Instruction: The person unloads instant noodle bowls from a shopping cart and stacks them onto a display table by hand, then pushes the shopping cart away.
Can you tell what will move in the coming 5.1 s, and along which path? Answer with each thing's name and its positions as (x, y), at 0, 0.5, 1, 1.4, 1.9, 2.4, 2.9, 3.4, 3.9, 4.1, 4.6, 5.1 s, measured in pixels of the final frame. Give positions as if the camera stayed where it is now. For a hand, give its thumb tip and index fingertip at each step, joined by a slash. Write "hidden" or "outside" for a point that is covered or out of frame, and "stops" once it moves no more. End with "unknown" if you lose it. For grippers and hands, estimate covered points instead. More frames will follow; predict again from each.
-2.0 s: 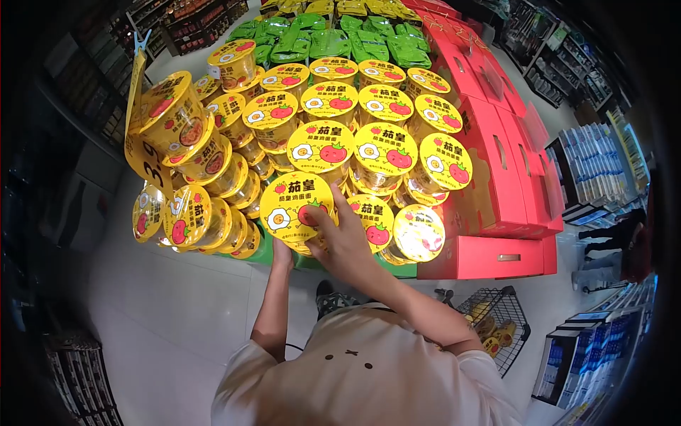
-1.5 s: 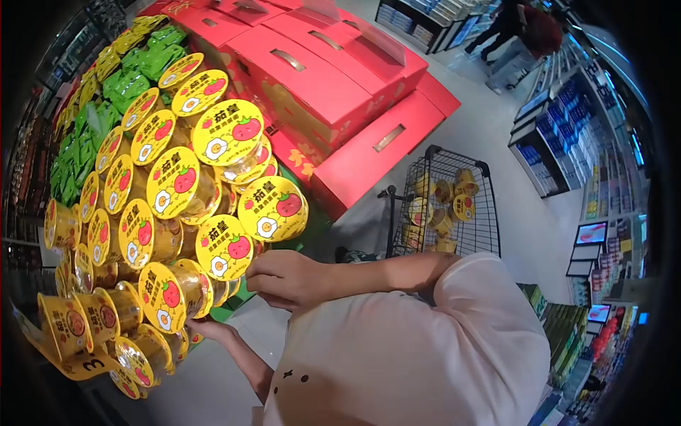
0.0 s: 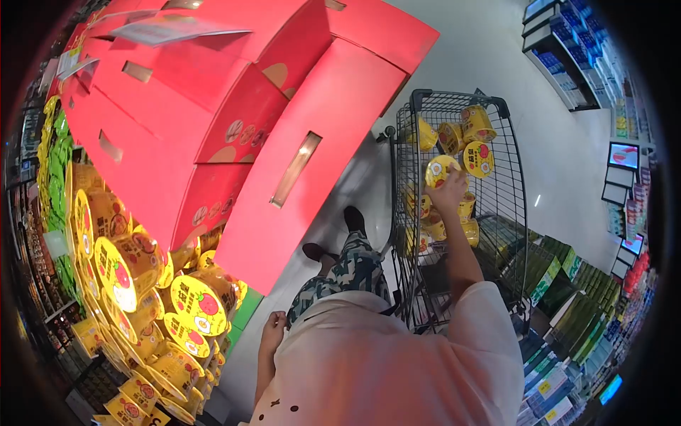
yellow instant noodle bowl: (443, 174) outside (166, 369) (167, 358) stops
yellow instant noodle bowl: hidden hidden hidden hidden hidden hidden (438, 219) (438, 219) (444, 225) (471, 237) (351, 338) (202, 373)
left hand: (283, 314)/(286, 315) (296, 301)/(295, 292) (280, 320)/(283, 314) (289, 315)/(289, 308) (285, 312)/(285, 305) (293, 307)/(292, 301) (302, 308)/(299, 304) (297, 314)/(296, 312) (307, 303)/(304, 299) (317, 294)/(315, 290) (338, 359)/(311, 297) (219, 386)/(195, 345)
right hand: (429, 185)/(453, 169) outside (191, 389)/(161, 387) (196, 377)/(163, 375) (298, 324)/(305, 327) (452, 220)/(453, 220) (434, 236)/(451, 221) (432, 219)/(450, 215) (438, 230)/(459, 228) (460, 238)/(480, 239) (385, 351)/(387, 295) (236, 405)/(184, 400)

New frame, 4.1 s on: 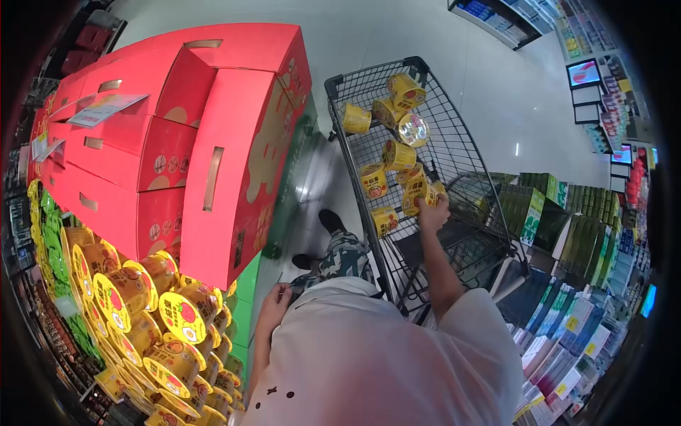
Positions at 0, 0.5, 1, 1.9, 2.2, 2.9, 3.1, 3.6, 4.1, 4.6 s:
yellow instant noodle bowl: (430, 196) (284, 305) (183, 365) (159, 337) stops
black wire shopping cart: (417, 181) (417, 181) (417, 181) (417, 181) (417, 181) (417, 181) (417, 181) (368, 278) (381, 324) (380, 350)
left hand: (290, 290)/(289, 287) (288, 332)/(247, 276) (199, 377)/(181, 349) (247, 363)/(249, 344) (258, 362)/(258, 346) (266, 387)/(266, 373) (270, 392)/(268, 380) (296, 399)/(295, 387) (309, 397)/(310, 387) (317, 399)/(318, 390)
right hand: (420, 201)/(442, 196) (312, 309)/(304, 258) (217, 394)/(162, 383) (186, 360)/(158, 348) (198, 353)/(170, 344) (378, 275)/(388, 252) (357, 316)/(371, 292) (376, 322)/(373, 308) (369, 348)/(368, 331) (374, 364)/(369, 354)

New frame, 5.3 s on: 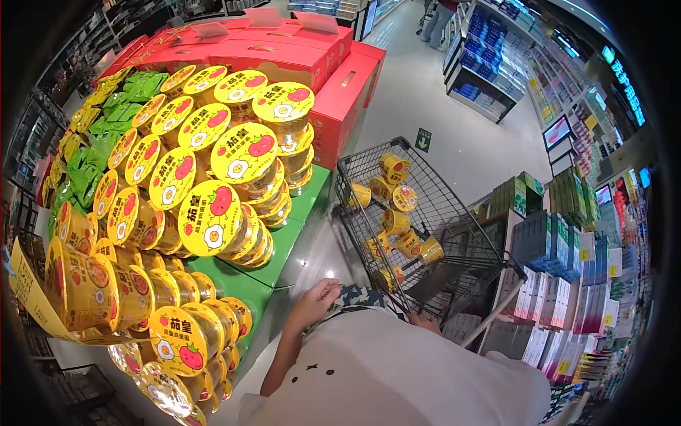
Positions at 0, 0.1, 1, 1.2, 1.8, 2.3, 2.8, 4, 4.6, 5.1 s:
yellow instant noodle bowl: (359, 196) (359, 196) (351, 203) (350, 202) (360, 193) (322, 124) (182, 196) (109, 140) stops
black wire shopping cart: (415, 229) (409, 228) (384, 181) stops
left hand: (337, 291)/(336, 284) (331, 289)/(332, 282) (307, 245)/(302, 248) (304, 248)/(299, 250) (301, 244)/(300, 244) (322, 190)/(251, 133) (246, 221)/(137, 206) (206, 273)/(192, 262) (188, 257)/(187, 251) (303, 226)/(310, 205)
right hand: (411, 326)/(409, 312) (414, 326)/(412, 316) (349, 215)/(369, 208) (346, 212)/(361, 203) (370, 200)/(374, 182) (372, 94)/(339, 102) (248, 234)/(183, 142) (105, 146)/(103, 122) (184, 82)/(185, 75) (401, 191)/(406, 187)

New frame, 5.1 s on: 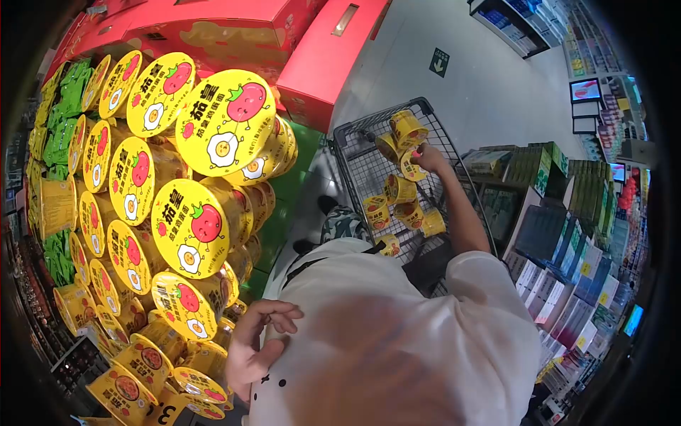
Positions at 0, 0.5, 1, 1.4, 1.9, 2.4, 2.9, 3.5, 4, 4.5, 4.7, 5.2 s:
yellow instant noodle bowl: (414, 164) (409, 163) (406, 161) (407, 166) (440, 121) (264, 382) (217, 419) (245, 384) (317, 267) (294, 265) (291, 267) (278, 291)
left hand: (283, 343)/(288, 306) (303, 302)/(303, 278) (297, 297)/(296, 273) (302, 295)/(301, 271) (305, 321)/(302, 291) (277, 408)/(227, 302) (252, 412)/(200, 365) (215, 287)/(213, 267) (228, 265)/(228, 250) (227, 267)/(224, 252) stops
right hand: (412, 162)/(419, 155) (400, 128)/(425, 129) (397, 132)/(431, 130) (390, 139)/(418, 124) (457, 117)/(454, 117) (334, 425)/(245, 392) outside outside/(219, 380) (345, 285)/(311, 243) (330, 282)/(290, 245) (328, 283)/(286, 249) (309, 300)/(270, 289)

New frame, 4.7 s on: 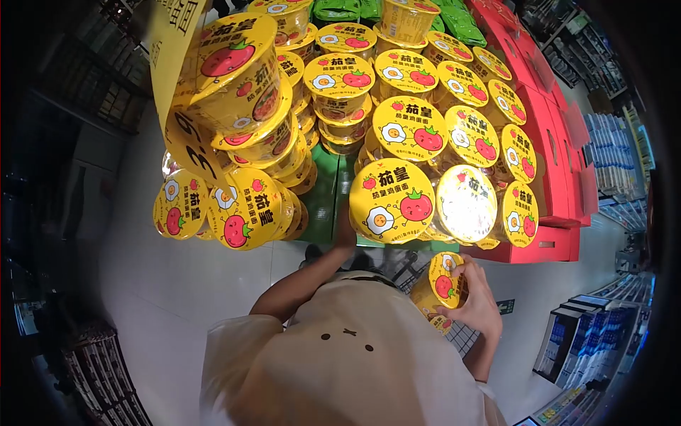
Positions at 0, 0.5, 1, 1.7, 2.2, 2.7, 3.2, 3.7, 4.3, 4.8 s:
yellow instant noodle bowl: (518, 214) (518, 214) (518, 214) (518, 214) (518, 214) (518, 219) (520, 221) (525, 226) stops
yellow instant noodle bowl: (441, 284) (416, 281) (366, 274) (323, 255) (320, 246) (324, 246) (330, 244) (329, 242) stops
left hand: (351, 207)/(359, 199) (343, 206)/(348, 197) (335, 247)/(342, 253) (307, 255)/(312, 249) (305, 249)/(312, 248) (314, 246)/(316, 245) (320, 243)/(322, 243) (317, 241)/(320, 241) stops
right hand: (440, 314)/(458, 277) (411, 306)/(423, 275) (366, 297)/(372, 268) (356, 263)/(360, 258) (445, 250)/(441, 251) (454, 242)/(451, 244) (454, 243)/(451, 247) (459, 249)/(456, 251) (457, 252)/(453, 251) (401, 235)/(415, 228)

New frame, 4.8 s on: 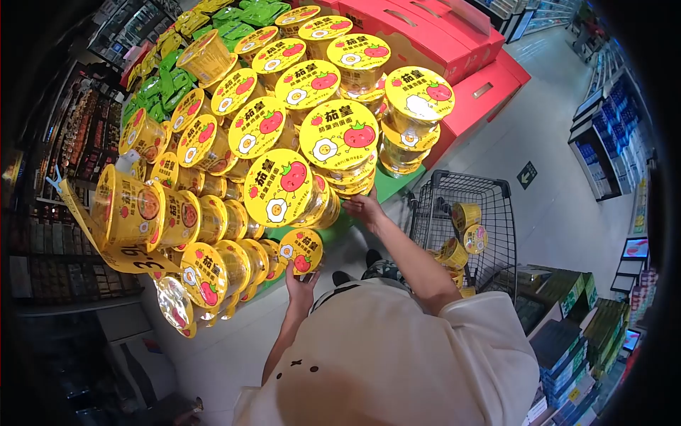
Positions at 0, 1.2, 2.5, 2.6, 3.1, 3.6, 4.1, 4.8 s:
yellow instant noodle bowl: (280, 189) (280, 189) (280, 189) (280, 189) (280, 189) (280, 189) (280, 189) (290, 174)
yellow instant noodle bowl: (339, 136) (355, 126) stops
yellow instant noodle bowl: (301, 251) (299, 250) (295, 233) (293, 226) (283, 205) (284, 210) (276, 211) hidden
left hand: (290, 261)/(298, 257) (287, 262)/(293, 258) (286, 248)/(296, 243) (286, 240)/(294, 238) (279, 214)/(280, 217) (286, 216)/(299, 222) (274, 179)/(272, 173) (259, 166)/(276, 159)
right hand: (353, 200)/(365, 184) (368, 189)/(370, 177) (342, 217)/(339, 207) (343, 214)/(339, 207) (342, 212)/(336, 210) (336, 212)/(328, 214) (336, 216)/(326, 213) (335, 220)/(327, 201)

